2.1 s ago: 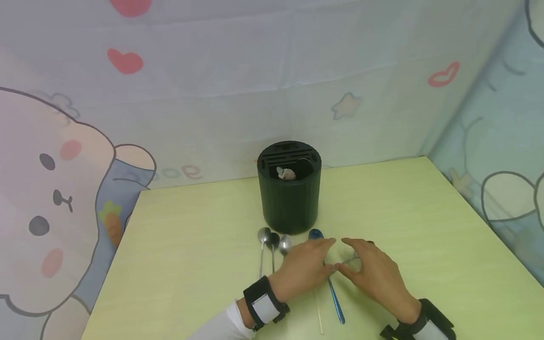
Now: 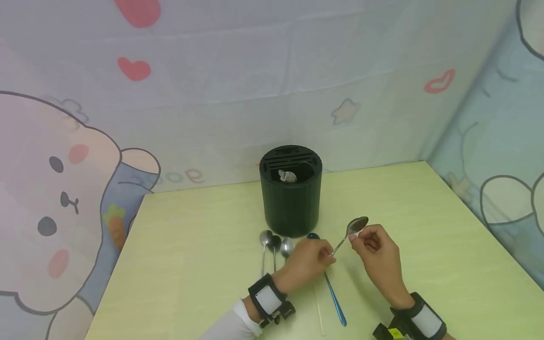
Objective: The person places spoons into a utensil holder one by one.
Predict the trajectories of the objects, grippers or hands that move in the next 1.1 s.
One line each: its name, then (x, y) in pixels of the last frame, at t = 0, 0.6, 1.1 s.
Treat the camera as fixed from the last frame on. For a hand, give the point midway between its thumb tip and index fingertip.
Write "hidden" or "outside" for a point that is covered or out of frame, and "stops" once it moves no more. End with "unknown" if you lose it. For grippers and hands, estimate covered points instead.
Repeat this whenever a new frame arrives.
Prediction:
small silver spoon: (342, 243) (344, 240) (338, 230)
left hand: (336, 251) (339, 249) (337, 236)
right hand: (355, 232) (349, 229) (344, 219)

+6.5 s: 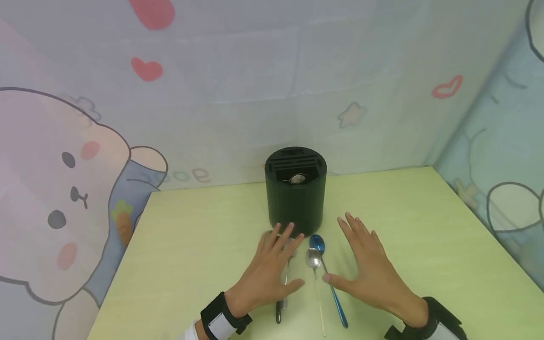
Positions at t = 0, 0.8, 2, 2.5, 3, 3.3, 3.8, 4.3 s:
silver spoon with a wide handle: (286, 271) (286, 271) (287, 271) (291, 265) (290, 252) (289, 248) (292, 228) (301, 198)
left hand: (308, 251) (295, 266) (292, 273) (297, 267) (298, 255) (295, 251) (297, 235) (306, 209)
right hand: (333, 240) (303, 254) (297, 259) (295, 254) (291, 240) (291, 235) (296, 222) (306, 195)

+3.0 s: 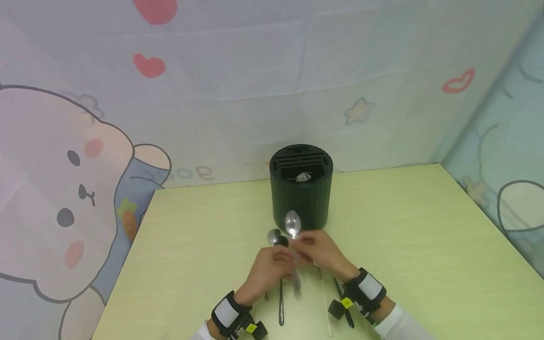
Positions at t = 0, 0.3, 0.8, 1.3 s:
silver spoon with a wide handle: (295, 251) (294, 247) (297, 227) (307, 197)
left hand: (303, 254) (300, 251) (302, 234) (312, 208)
right hand: (296, 239) (296, 234) (302, 221) (312, 194)

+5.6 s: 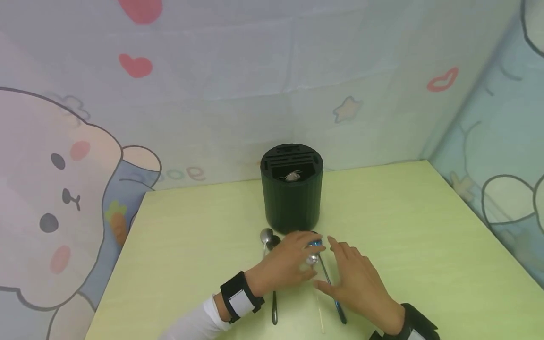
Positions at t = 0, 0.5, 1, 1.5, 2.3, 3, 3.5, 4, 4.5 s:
silver spoon with a thin pale handle: (317, 292) (317, 288) (317, 289) (313, 289) (309, 283) (304, 256) (301, 254) (298, 244) (292, 203)
left hand: (324, 253) (319, 271) (318, 274) (314, 275) (319, 259) (309, 241) (308, 239) (306, 230) (300, 199)
right hand: (326, 253) (328, 289) (326, 291) (326, 292) (322, 287) (312, 263) (309, 238) (304, 224) (301, 194)

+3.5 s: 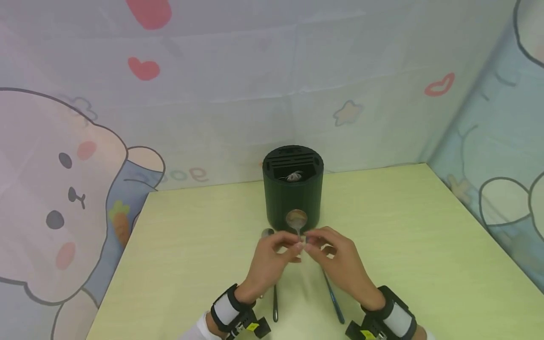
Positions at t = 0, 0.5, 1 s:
silver spoon with a thin pale handle: (302, 251) (299, 241) (294, 200)
left hand: (309, 238) (307, 228) (301, 198)
right hand: (310, 237) (305, 223) (302, 193)

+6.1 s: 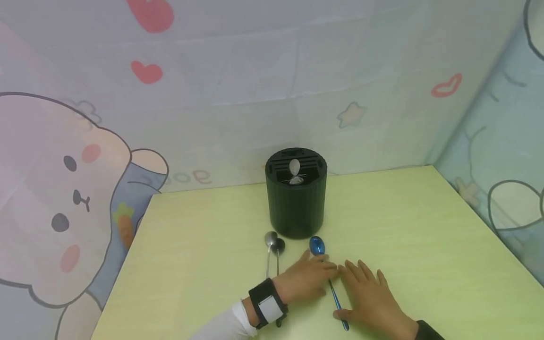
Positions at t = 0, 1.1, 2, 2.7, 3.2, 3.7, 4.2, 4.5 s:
blue metallic spoon: (330, 282) (325, 287) (324, 257) (314, 261) (319, 258) (316, 223) (318, 183) (320, 164)
left hand: (335, 273) (324, 278) (308, 228) (319, 246) (325, 246) (322, 219) (322, 187) (324, 171)
right hand: (339, 280) (344, 287) (332, 271) (326, 270) (323, 237) (322, 210) (323, 177) (325, 160)

